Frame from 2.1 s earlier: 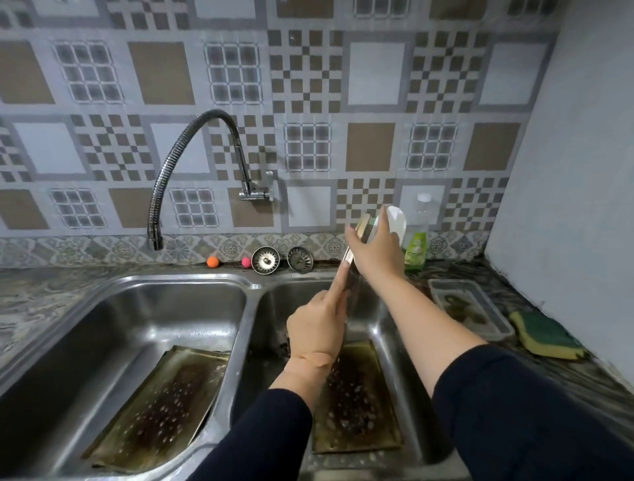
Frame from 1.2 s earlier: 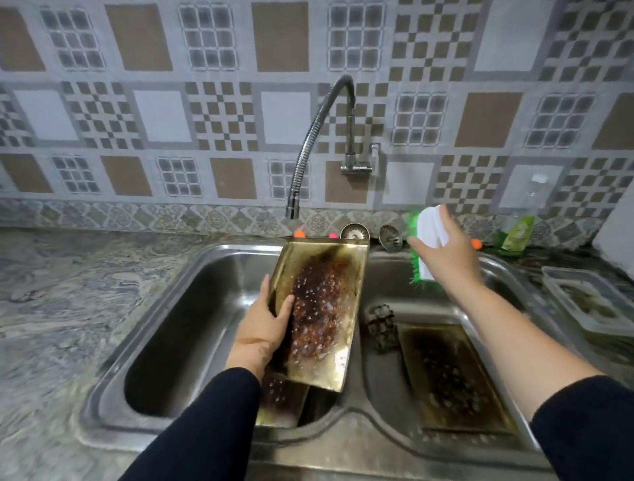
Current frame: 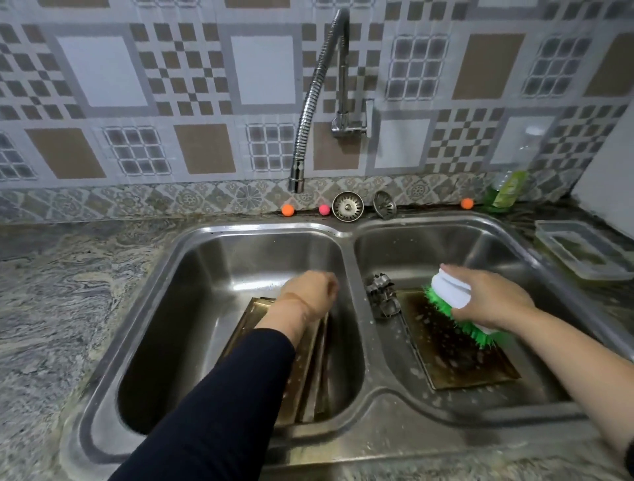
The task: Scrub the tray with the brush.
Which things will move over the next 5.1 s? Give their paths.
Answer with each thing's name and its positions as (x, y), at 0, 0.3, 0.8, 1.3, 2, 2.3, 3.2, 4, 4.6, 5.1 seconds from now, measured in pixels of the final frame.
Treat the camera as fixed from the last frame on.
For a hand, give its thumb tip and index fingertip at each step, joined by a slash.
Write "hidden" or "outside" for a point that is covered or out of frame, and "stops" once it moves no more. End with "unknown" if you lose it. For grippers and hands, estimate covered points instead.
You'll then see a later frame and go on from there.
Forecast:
white scrub brush with green bristles: (461, 305) (562, 281) (589, 243) (578, 239) (492, 276) (490, 271) (471, 241) (443, 205) (490, 186) (532, 154)
stained metal baking tray: (456, 340) (456, 340) (456, 340) (461, 332) (458, 290) (447, 255) (453, 246) (462, 242) (468, 243) (472, 246)
left hand: (333, 288)/(338, 290) (424, 308)/(420, 315) (422, 335)/(412, 330) (436, 326)/(431, 320) (421, 279)/(407, 254) (409, 245)/(395, 221) (421, 232)/(408, 205) (423, 228)/(412, 197) (436, 251)/(446, 196) (443, 234)/(416, 208)
right hand: (449, 313)/(439, 260) (546, 284)/(529, 249) (574, 242)/(570, 213) (568, 240)/(572, 210) (488, 280)/(491, 245) (486, 279)/(495, 239) (470, 241)/(482, 205) (440, 203)/(456, 169) (457, 183)/(486, 156) (526, 160)/(547, 134)

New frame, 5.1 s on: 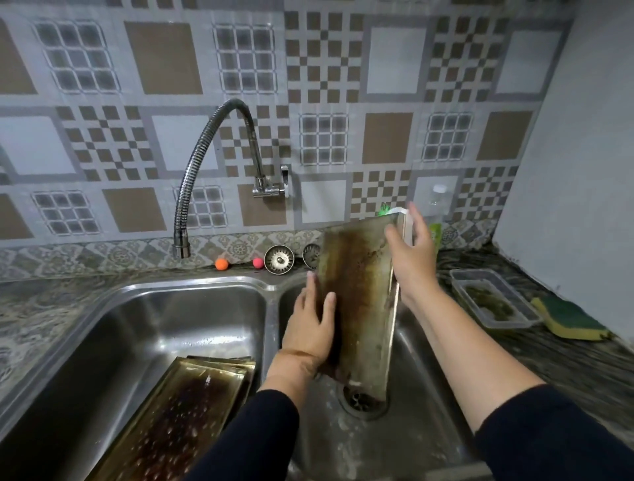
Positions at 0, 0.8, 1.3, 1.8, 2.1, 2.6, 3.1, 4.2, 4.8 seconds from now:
white scrub brush with green bristles: (398, 218) (399, 229) (386, 219) (405, 226) (403, 282) (407, 217) (338, 221) (326, 366) (433, 347)
stained metal baking tray: (359, 303) (372, 261) (396, 278) (379, 273) (360, 260) (361, 260) (292, 309) (205, 424) (159, 433)
left hand: (332, 291)/(311, 266) (339, 247)/(323, 228) (364, 260)/(356, 239) (360, 257)/(349, 236) (348, 255)/(334, 231) (376, 286)/(370, 253) (266, 290)/(245, 269) (163, 420)/(146, 380) (303, 337)/(306, 327)
right hand: (391, 224)/(410, 200) (395, 240)/(405, 196) (381, 221)/(394, 180) (401, 216)/(418, 189) (395, 281)/(416, 251) (382, 215)/(389, 198) (337, 225)/(347, 195) (318, 381)/(331, 333) (413, 348)/(414, 310)

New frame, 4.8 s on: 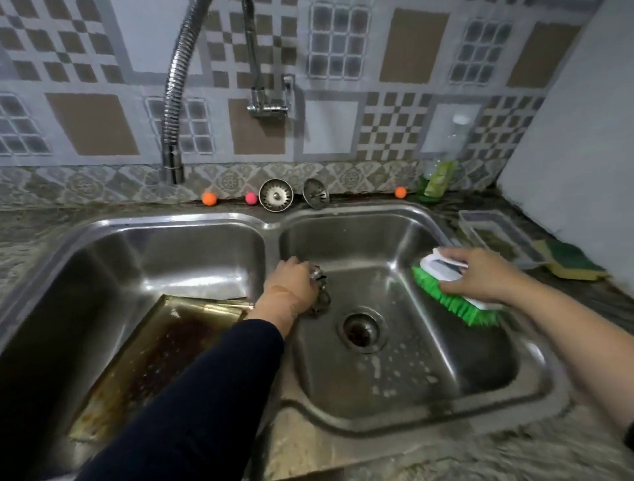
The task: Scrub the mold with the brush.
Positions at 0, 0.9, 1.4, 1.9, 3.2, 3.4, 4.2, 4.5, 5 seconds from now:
white scrub brush with green bristles: (453, 288) (495, 237) (467, 209) (381, 293) (381, 259) (369, 263) (366, 264) (373, 270) (377, 296)
metal cookie cutter mold: hidden hidden (327, 279) (348, 288) (352, 261) (340, 252) (294, 266) (189, 351) (183, 361)
left hand: (312, 277)/(313, 268) (327, 303)/(332, 286) (335, 300)/(324, 285) (350, 277)/(352, 278) (348, 248)/(352, 250) (322, 234)/(334, 248) (305, 274)/(300, 248) (193, 364)/(200, 352) (212, 332)/(214, 316)
right hand: (434, 289)/(432, 251) (481, 233)/(484, 205) (458, 212)/(461, 177) (370, 289)/(373, 256) (377, 261)/(379, 220) (365, 260)/(376, 220) (362, 273)/(357, 231) (368, 282)/(362, 239) (369, 302)/(360, 261)

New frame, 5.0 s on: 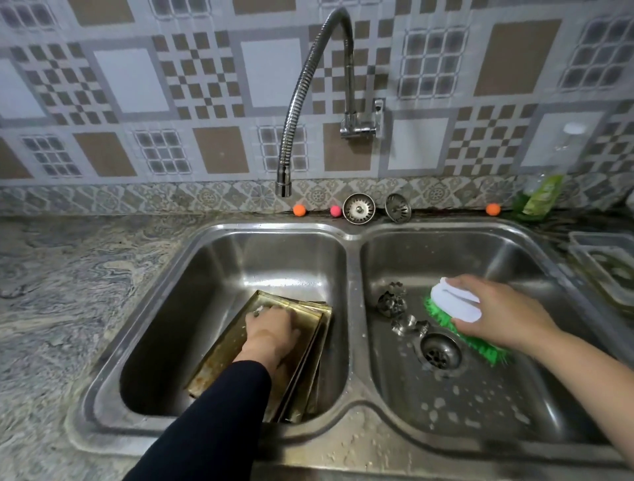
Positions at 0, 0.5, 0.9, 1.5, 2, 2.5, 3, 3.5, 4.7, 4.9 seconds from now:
white scrub brush with green bristles: (460, 314) outside (619, 265) (612, 234) (460, 282) (459, 278) (457, 278) (451, 290) (473, 301) (533, 286)
small metal cookie cutter mold: (407, 325) (407, 325) (407, 325) (425, 298) (418, 272) (433, 299) (423, 275) (416, 281) hidden hidden
left hand: (295, 328)/(297, 314) (406, 320)/(409, 309) (415, 330)/(422, 313) (436, 309)/(430, 299) (435, 282)/(432, 279) (441, 292)/(450, 294) (429, 277)/(441, 275) (421, 286)/(428, 282) (301, 307)/(301, 297) (349, 271)/(352, 263)
right hand: (451, 320)/(442, 277) (630, 255)/(624, 215) (601, 257)/(600, 228) (595, 231)/(605, 194) (456, 284)/(456, 243) (451, 276)/(454, 237) (449, 276)/(453, 238) (440, 292)/(435, 253) (461, 316)/(446, 266) (525, 302)/(510, 252)

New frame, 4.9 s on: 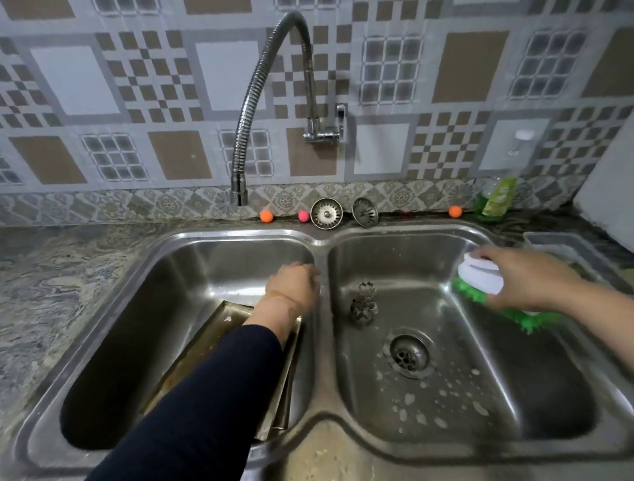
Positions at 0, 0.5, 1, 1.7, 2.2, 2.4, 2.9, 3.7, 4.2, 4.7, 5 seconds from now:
white scrub brush with green bristles: (490, 288) (588, 255) (569, 264) (430, 271) (421, 299) (429, 291) (435, 286) (397, 280) (384, 299) (515, 281) (604, 241)
scalloped metal cookie cutter mold: (363, 310) (366, 310) (370, 310) (411, 293) (383, 278) (392, 278) (404, 284) hidden hidden (212, 374) (212, 374)
left hand: (316, 279)/(319, 270) (381, 306)/(377, 291) (377, 318)/(373, 298) (417, 293)/(425, 283) (395, 284)/(398, 275) (398, 276)/(405, 269) (404, 277)/(416, 279) (245, 324)/(249, 317) (214, 363)/(216, 350) (339, 287)/(342, 281) (383, 326)/(376, 307)
right hand: (483, 304)/(469, 255) (573, 257)/(576, 223) (557, 270)/(561, 233) (425, 284)/(428, 239) (414, 306)/(420, 263) (421, 297)/(431, 256) (430, 298)/(433, 251) (394, 293)/(390, 246) (381, 312)/(375, 267) (508, 293)/(490, 251) (587, 244)/(588, 205)

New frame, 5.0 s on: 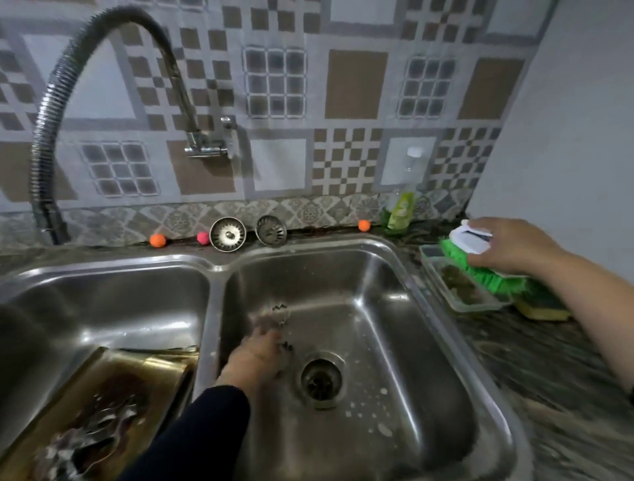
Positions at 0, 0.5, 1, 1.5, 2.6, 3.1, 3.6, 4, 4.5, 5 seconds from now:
white scrub brush with green bristles: (477, 256) (453, 273) (427, 255) (323, 345) (327, 336) (321, 331) (312, 323) (306, 337) (361, 326) (454, 265)
rounded metal cookie cutter mold: (282, 351) (289, 350) (309, 321) (293, 353) (288, 335) (291, 319) (197, 309) (121, 406) hidden hidden
left hand: (289, 357)/(284, 334) (298, 351)/(287, 338) (323, 329)/(309, 310) (310, 368)/(303, 334) (302, 350)/(297, 311) (294, 313)/(306, 318) (216, 308)/(202, 295) (133, 433)/(155, 396) (184, 345)/(196, 336) (285, 323)/(287, 306)
right hand: (464, 260)/(464, 221) (442, 276)/(447, 244) (416, 263)/(422, 223) (313, 354)/(316, 303) (320, 343)/(321, 290) (311, 338)/(309, 286) (319, 336)/(300, 289) (309, 355)/(295, 304) (351, 332)/(340, 284) (440, 266)/(443, 234)

